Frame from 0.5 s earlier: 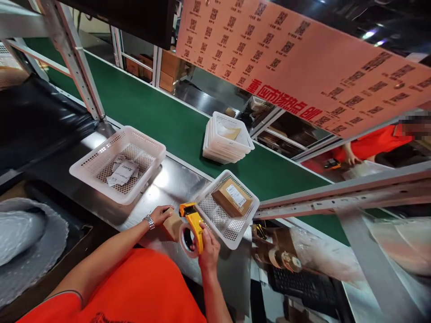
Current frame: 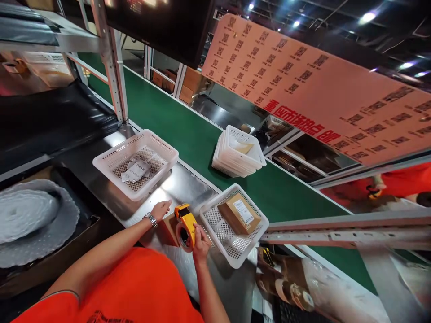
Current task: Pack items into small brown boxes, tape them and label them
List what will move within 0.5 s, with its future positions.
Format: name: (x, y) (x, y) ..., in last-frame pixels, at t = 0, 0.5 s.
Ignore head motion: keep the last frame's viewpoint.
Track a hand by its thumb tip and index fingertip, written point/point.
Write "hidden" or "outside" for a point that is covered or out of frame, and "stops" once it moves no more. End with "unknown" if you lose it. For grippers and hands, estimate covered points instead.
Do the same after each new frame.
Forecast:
yellow tape dispenser: (186, 230) (180, 224)

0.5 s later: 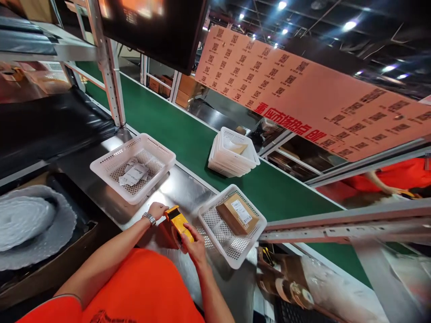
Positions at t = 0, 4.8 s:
yellow tape dispenser: (178, 225) (205, 236)
small plain brown box: (166, 233) (186, 230)
clear plastic packet with white label: (133, 174) (131, 186)
left hand: (170, 207)/(165, 215) (126, 178)/(122, 185)
right hand: (183, 234)/(183, 227) (201, 228)/(202, 224)

